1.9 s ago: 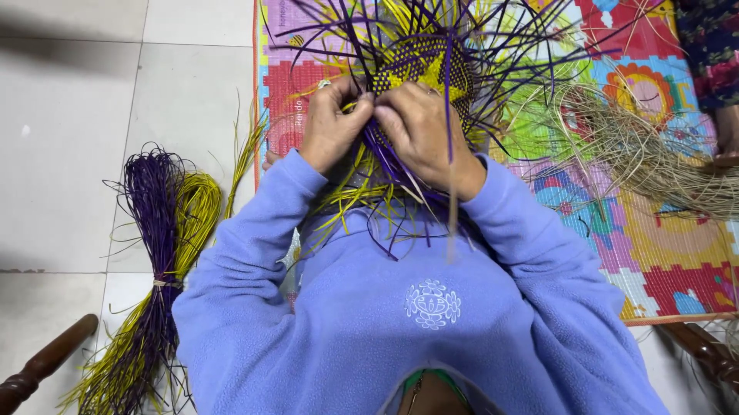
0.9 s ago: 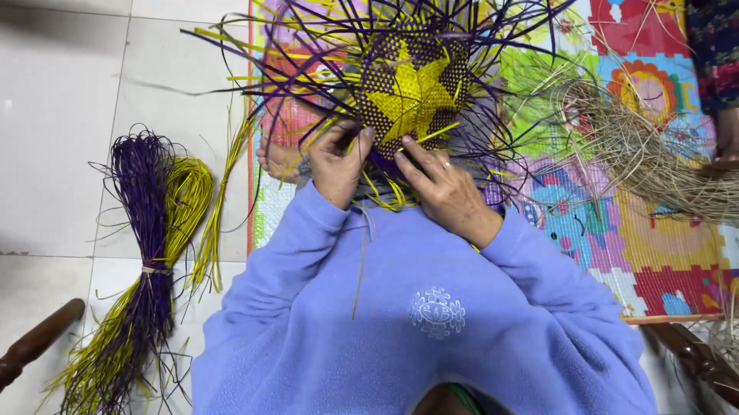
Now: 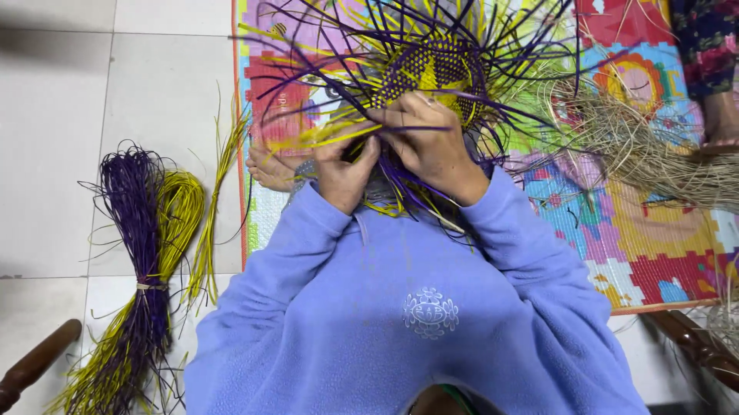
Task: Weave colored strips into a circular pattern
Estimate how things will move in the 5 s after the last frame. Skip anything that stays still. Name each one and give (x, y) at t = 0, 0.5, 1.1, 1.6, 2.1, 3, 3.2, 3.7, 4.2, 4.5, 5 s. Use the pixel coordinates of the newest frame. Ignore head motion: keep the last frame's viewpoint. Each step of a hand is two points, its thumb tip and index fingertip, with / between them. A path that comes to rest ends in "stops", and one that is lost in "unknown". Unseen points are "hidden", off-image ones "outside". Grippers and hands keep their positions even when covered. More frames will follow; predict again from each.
purple and yellow circular weaving with star pattern: (430, 83) (448, 105) (440, 98) (443, 92) (447, 88) (458, 84) stops
left hand: (378, 140)/(375, 126) (381, 138)/(376, 144) (363, 141)/(353, 134) (363, 137)/(368, 137) (377, 135)/(378, 137) (378, 138)/(382, 142) (379, 135)/(386, 137) (385, 130)/(384, 132) (384, 133)/(387, 128) (388, 128)/(386, 130) (389, 129)/(389, 124)
right hand: (381, 129)/(378, 124) (388, 173)/(374, 170) (398, 158)/(398, 131) (395, 150)/(389, 127) (401, 121)/(405, 120) (391, 126)/(392, 123) (395, 141)/(395, 135) (391, 110)/(388, 101) (398, 131)/(399, 121) (412, 138)/(413, 119) (412, 110)/(418, 104)

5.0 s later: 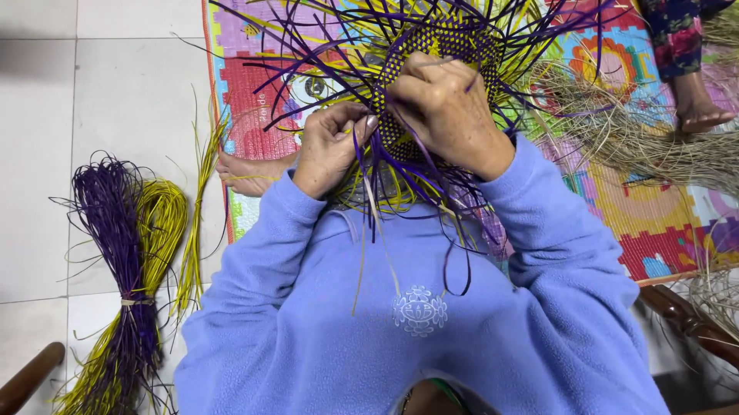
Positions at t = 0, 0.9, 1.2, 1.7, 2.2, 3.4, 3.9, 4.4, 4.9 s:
purple and yellow circular weaving with star pattern: (439, 81) (436, 83) (438, 80) (432, 83) (440, 77) (437, 83) (455, 84) (464, 82) (456, 90)
left hand: (370, 125)/(369, 119) (371, 125)/(370, 120) (372, 125)/(372, 118) (368, 122)/(367, 115) (370, 126)/(367, 123) (374, 118)/(370, 122) (386, 125)/(362, 106) (402, 122)/(377, 101) (387, 123)/(367, 119)
right hand: (391, 104)/(397, 98) (401, 109)/(410, 105) (377, 101)/(384, 100) (410, 130)/(407, 122) (381, 113)/(384, 105) (377, 160)/(387, 148) (410, 158)/(407, 150) (397, 170)/(403, 137) (395, 163)/(399, 159)

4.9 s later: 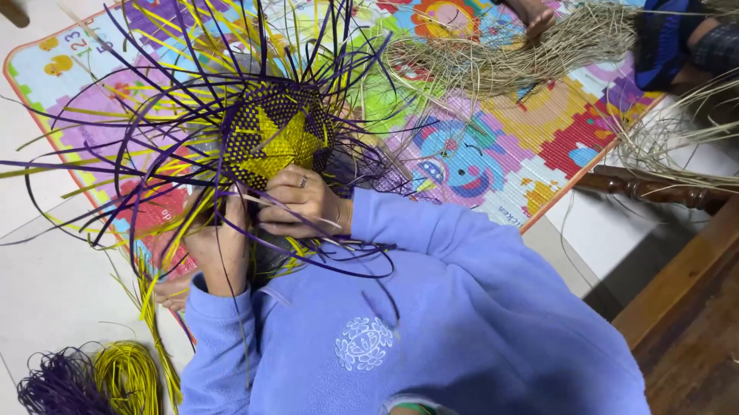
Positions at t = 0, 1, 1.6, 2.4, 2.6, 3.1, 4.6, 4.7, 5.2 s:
purple and yellow circular weaving with star pattern: (278, 137) (265, 136) (254, 145) (247, 149) stops
left hand: (245, 191)/(223, 199) (246, 201)/(229, 205) (228, 199)/(222, 199) (206, 217)/(208, 210) (206, 215)/(214, 202) (222, 208)/(228, 205) (216, 212)/(215, 209) stops
right hand: (257, 227)/(261, 219) (239, 199)/(231, 189) (252, 220)/(248, 223) (254, 207)/(219, 190) (245, 213)/(221, 192) (218, 204)/(214, 200) (218, 200)/(202, 192) (216, 200)/(195, 190) (223, 208)/(210, 207)

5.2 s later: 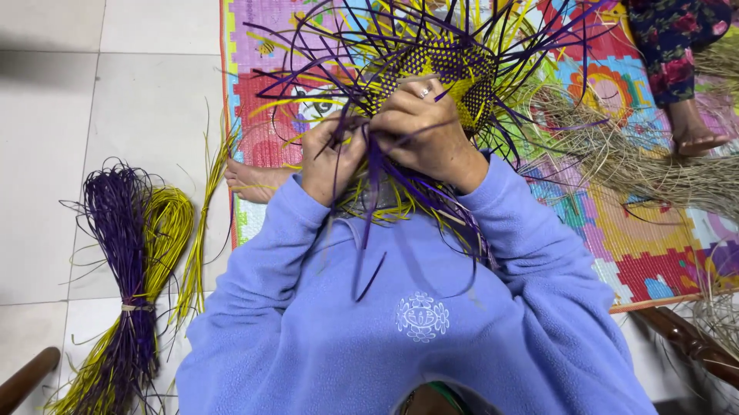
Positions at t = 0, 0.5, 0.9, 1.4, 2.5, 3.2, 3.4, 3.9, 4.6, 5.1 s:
purple and yellow circular weaving with star pattern: (433, 92) (430, 91) (430, 92) (432, 91) (438, 86) (424, 101) (427, 106) (429, 108) (443, 88) (454, 84)
left hand: (362, 134)/(360, 126) (370, 128)/(371, 129) (367, 130)/(368, 139) (372, 133)/(361, 139) (373, 129)/(375, 122) (371, 120)/(366, 121) (379, 127)/(368, 126) (373, 124)/(365, 132) (389, 84)/(390, 76) (415, 46)/(408, 51)
right hand: (381, 134)/(375, 126) (385, 132)/(383, 133) (378, 132)/(375, 129) (375, 119)/(370, 113) (393, 134)/(396, 128) (614, 299)/(578, 302) (513, 179)/(476, 170) (466, 41)/outside (470, 271)/(494, 253) (477, 261)/(508, 254)

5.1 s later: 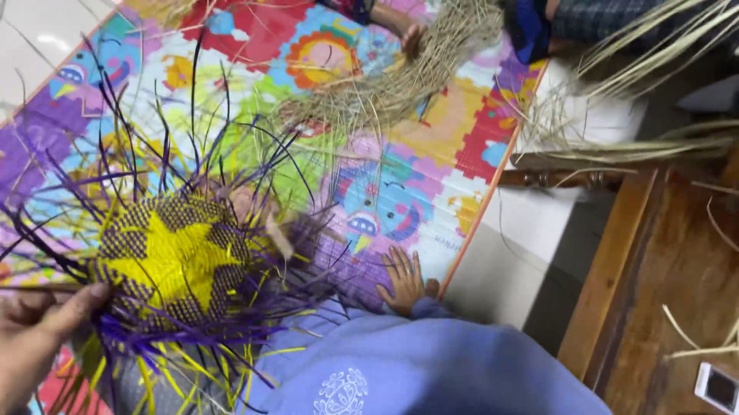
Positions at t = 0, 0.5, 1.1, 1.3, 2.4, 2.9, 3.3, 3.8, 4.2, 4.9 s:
purple and yellow circular weaving with star pattern: (173, 261) (277, 274) (218, 260) (187, 290) (196, 306) (197, 314) (206, 307) (208, 314) stops
left hand: (93, 300)/(96, 304) (215, 300)/(210, 304) (165, 318)/(164, 323) (143, 344)/(142, 356) (159, 367)/(165, 390) (172, 374)/(171, 379) (180, 371)/(174, 373) stops
right hand: (376, 287)/(385, 257) (360, 276)/(364, 242) (386, 260)/(391, 240) (384, 270)/(393, 248) outside (236, 386)/(211, 378) (243, 382)/(222, 375) (251, 380)/(227, 374) (259, 374)/(229, 369) (269, 368)/(239, 365)

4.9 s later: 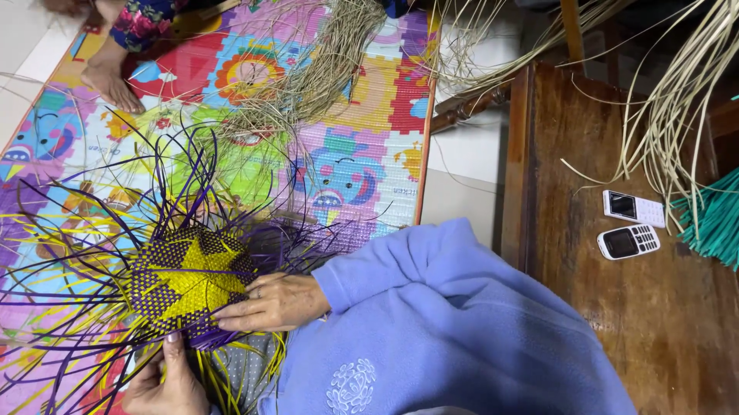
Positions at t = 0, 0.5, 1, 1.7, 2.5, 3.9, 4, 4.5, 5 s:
purple and yellow circular weaving with star pattern: (192, 281) (194, 285) (204, 265) (187, 276) stops
left hand: (172, 339)/(167, 339) (176, 339)/(176, 345) (184, 323)/(184, 327) (172, 339)/(171, 340) (171, 337)/(171, 342) (175, 337)/(175, 345) (176, 337)/(175, 344) (176, 337)/(175, 344) (167, 336)/(172, 346)
right hand: (256, 323)/(226, 320) (276, 320)/(246, 301) (238, 379)/(204, 377) (202, 343)/(190, 334) (206, 338)/(192, 331) (214, 334)/(195, 332) stops

